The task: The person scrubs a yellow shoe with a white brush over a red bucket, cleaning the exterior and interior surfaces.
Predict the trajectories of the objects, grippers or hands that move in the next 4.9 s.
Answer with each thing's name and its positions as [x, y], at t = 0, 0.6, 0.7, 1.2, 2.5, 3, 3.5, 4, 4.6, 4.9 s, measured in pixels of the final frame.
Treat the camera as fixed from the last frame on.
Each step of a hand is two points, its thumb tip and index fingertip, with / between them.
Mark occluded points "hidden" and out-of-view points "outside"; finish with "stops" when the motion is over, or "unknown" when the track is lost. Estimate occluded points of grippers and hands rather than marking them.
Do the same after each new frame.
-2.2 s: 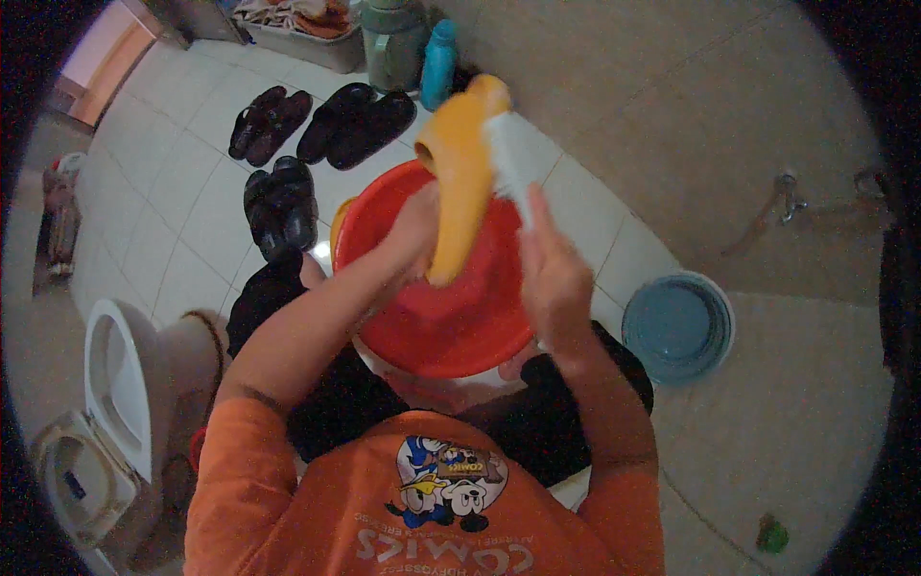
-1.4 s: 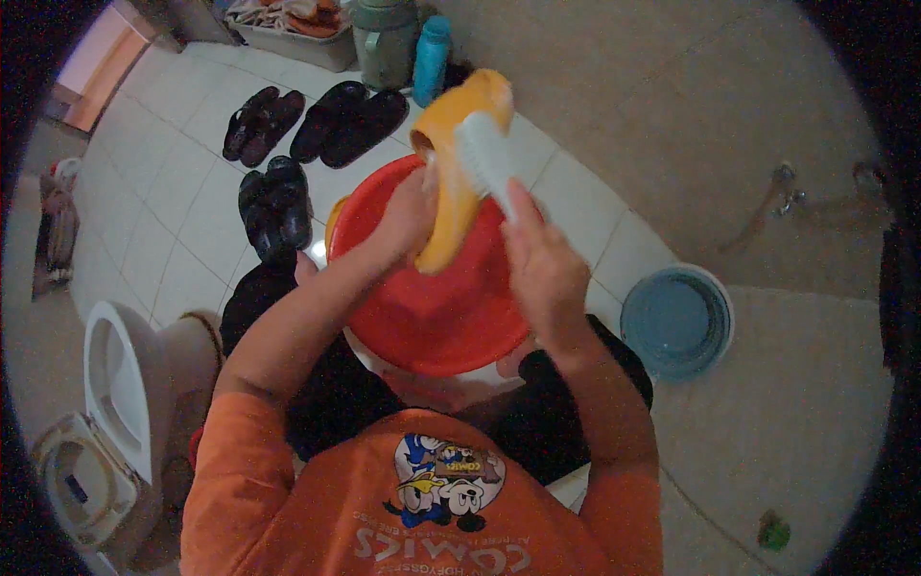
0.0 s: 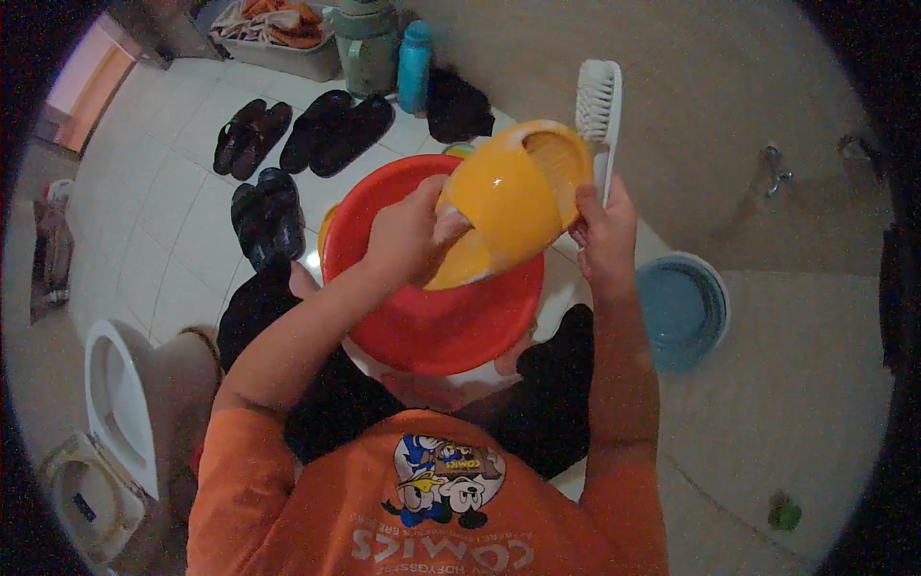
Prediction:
yellow slipper: [511, 199] [517, 172] [510, 174] [420, 138] [475, 170] [466, 158] [427, 148] [422, 131] [428, 149] [400, 121]
white scrub brush: [602, 127] [617, 122] [612, 120] [474, 187] [461, 169] [466, 174] [466, 169] [484, 159] [484, 154] [484, 151]
left hand: [466, 211]/[445, 184] [475, 222]/[465, 204] [467, 195]/[476, 193] [383, 115]/[423, 113] [386, 135]/[440, 181] [382, 136]/[432, 188] [339, 132]/[409, 168] [325, 116]/[389, 157] [364, 126]/[431, 152] [431, 147]/[441, 127]
right hand: [578, 181]/[580, 164] [579, 165]/[583, 169] [571, 167]/[576, 168] [500, 243]/[516, 195] [490, 231]/[485, 183] [492, 239]/[488, 189] [493, 231]/[490, 184] [502, 222]/[506, 173] unknown

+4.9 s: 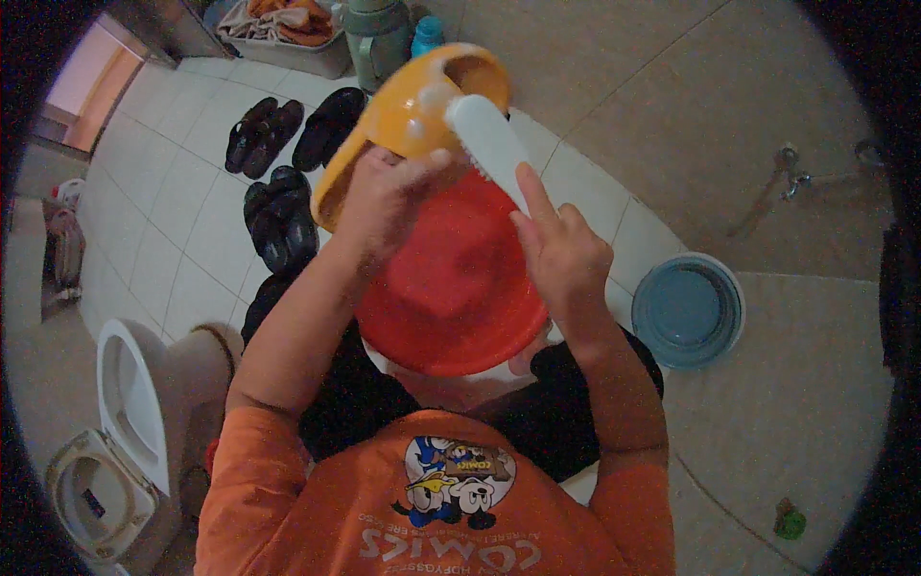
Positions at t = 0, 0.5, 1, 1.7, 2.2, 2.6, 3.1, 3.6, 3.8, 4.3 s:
yellow slipper: [410, 124] [406, 133] [396, 129] [392, 146] [394, 129] [385, 128] [385, 141] [433, 148] [448, 158] [405, 141]
white scrub brush: [497, 154] [486, 156] [466, 169] [469, 172] [469, 171] [474, 156] [487, 141] [541, 117] [521, 120] [463, 152]
left hand: [443, 151]/[452, 129] [460, 174]/[462, 151] [456, 182]/[454, 160] [443, 193]/[446, 184] [438, 187]/[439, 173] [433, 182]/[436, 163] [433, 193]/[435, 188] [467, 196]/[471, 167] [442, 160]/[455, 136] [455, 167]/[452, 139]
right hand: [524, 219]/[526, 169] [515, 224]/[519, 172] [497, 234]/[493, 184] [498, 239]/[494, 190] [496, 237]/[491, 189] [508, 225]/[513, 175] [516, 220]/[528, 166] [547, 192]/[561, 141] [541, 195]/[550, 144] [498, 222]/[505, 167]

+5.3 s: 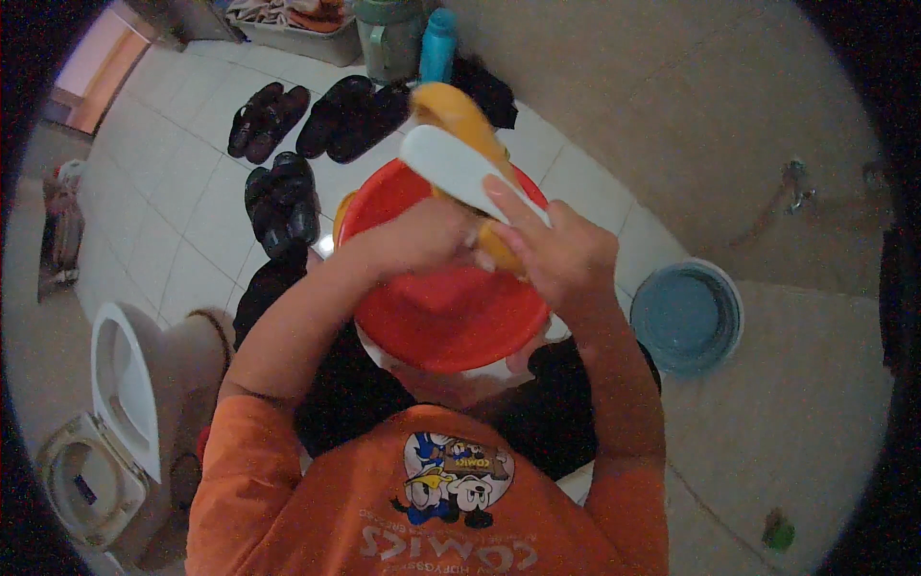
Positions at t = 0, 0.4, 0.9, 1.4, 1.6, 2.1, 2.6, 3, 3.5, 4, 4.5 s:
yellow slipper: [468, 166] [445, 146] [473, 182] [499, 227] [458, 169] [481, 188] [447, 134] [437, 135] [427, 139] [440, 145] [447, 140]
white scrub brush: [468, 176] [502, 173] [496, 176] [499, 158] [509, 182] [505, 158] [477, 186] [515, 144] [474, 157] [453, 177] [445, 186]
left hand: [487, 254]/[487, 232] [463, 229]/[473, 191] [475, 262]/[484, 235] [473, 288]/[487, 274] [465, 248]/[475, 223] [470, 257]/[482, 237] [475, 186]/[477, 155] [484, 176]/[484, 144] [477, 185]/[485, 162] [475, 181]/[483, 159] [489, 188]/[487, 164]
right hand: [511, 239]/[497, 192] [536, 236]/[530, 191] [531, 237]/[527, 189] [528, 223]/[528, 174] [543, 243]/[539, 197] [531, 229]/[536, 178] [514, 244]/[509, 201] [534, 213]/[542, 166] [491, 228]/[499, 177] [494, 244]/[485, 196] [492, 243]/[488, 192]

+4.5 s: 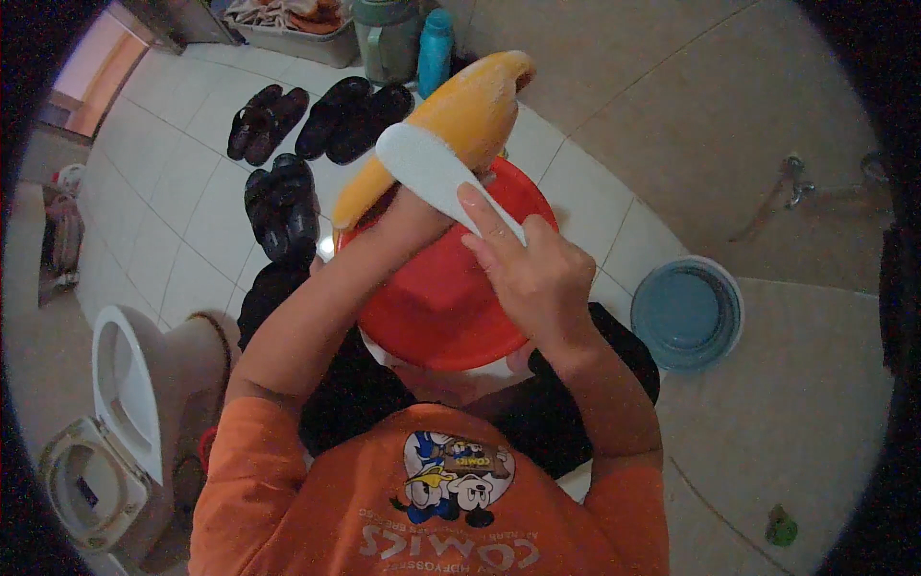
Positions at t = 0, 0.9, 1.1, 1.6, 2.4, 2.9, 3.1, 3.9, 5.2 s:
yellow slipper: [443, 134] [467, 134] [492, 142] [467, 146] [422, 122] [415, 122] [393, 108] [412, 120] [445, 126]
white scrub brush: [442, 179] [465, 163] [453, 154] [510, 121] [492, 162] [477, 165] [455, 218] [455, 187] [532, 174]
left hand: [487, 182]/[484, 157] [440, 129]/[465, 120] [457, 148]/[479, 141] [411, 131]/[458, 118] [368, 109]/[417, 86] [373, 107]/[414, 81] [343, 102]/[376, 72] [363, 115]/[403, 90] [399, 112]/[443, 106]
right hand: [491, 237]/[486, 184] [500, 231]/[497, 182] [494, 223]/[489, 174] [528, 201]/[535, 152] [522, 230]/[527, 184] [502, 226]/[506, 183] [496, 262]/[484, 225] [490, 243]/[487, 202] [533, 234]/[553, 187]

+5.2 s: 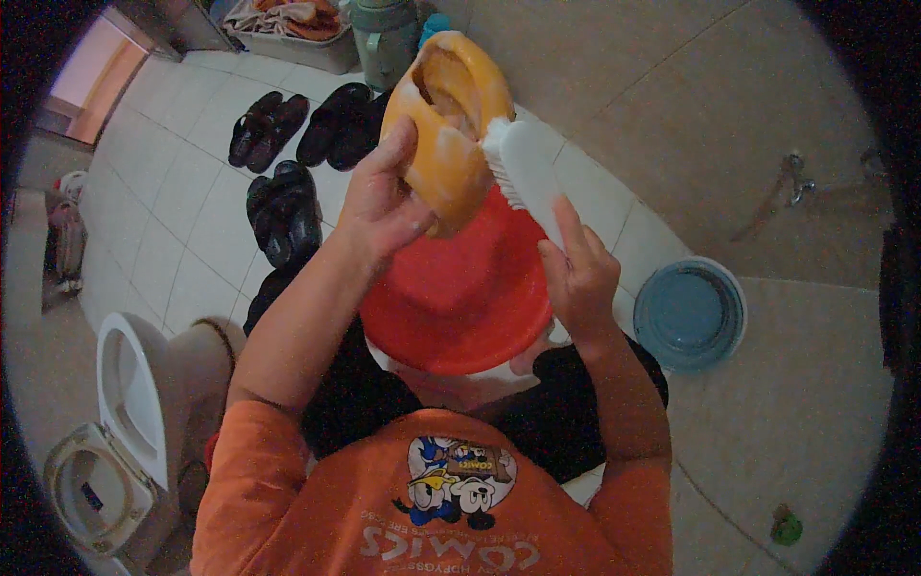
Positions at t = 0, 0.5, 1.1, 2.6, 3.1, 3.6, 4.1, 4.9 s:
yellow slipper: [446, 132] [431, 118] [429, 130] [437, 179] [444, 180] [442, 181] [441, 185] [411, 152]
white scrub brush: [532, 179] [551, 152] [576, 163] [485, 191] [509, 190] [513, 207] stops
left hand: [400, 120]/[443, 113] [427, 148]/[432, 118] [447, 182]/[442, 140] [456, 233]/[471, 211] [465, 241]/[474, 227] [450, 241]/[459, 230] [441, 245]/[446, 238] [419, 212]/[426, 200]
right hand: [534, 238]/[553, 191] [560, 220]/[583, 171] [576, 225]/[595, 179] [539, 243]/[531, 200] [554, 246]/[546, 201] [550, 255]/[541, 214] [541, 252]/[535, 207] [542, 261]/[534, 219]

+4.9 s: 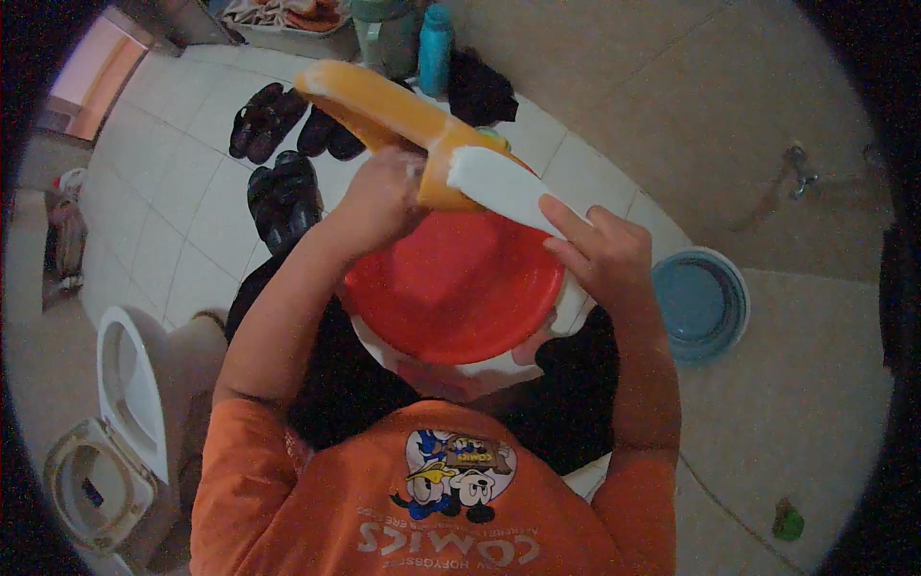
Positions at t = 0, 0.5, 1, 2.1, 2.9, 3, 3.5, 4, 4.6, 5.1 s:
yellow slipper: [414, 135] [417, 132] [414, 131] [406, 130] [445, 142] [459, 145] [484, 173] [471, 148] [483, 140] [478, 137]
white scrub brush: [514, 190] [504, 158] [528, 145] [519, 169] [528, 178] [545, 179] [581, 178] [596, 144] [581, 109] [543, 113]
left hand: [422, 197]/[430, 183] [457, 198]/[460, 165] [462, 166]/[456, 147] [454, 153]/[440, 133] [460, 158]/[441, 156] [449, 152]/[435, 136] [447, 188]/[435, 170] [430, 159]/[419, 153] [457, 154]/[457, 149] [464, 153]/[464, 151]
right hand: [549, 245]/[541, 201] [540, 220]/[531, 176] [547, 206]/[545, 162] [547, 214]/[530, 173] [526, 202]/[535, 156] [541, 205]/[556, 155] [585, 206]/[593, 162] [611, 184]/[626, 146] [574, 166]/[593, 125] [560, 168]/[572, 127]

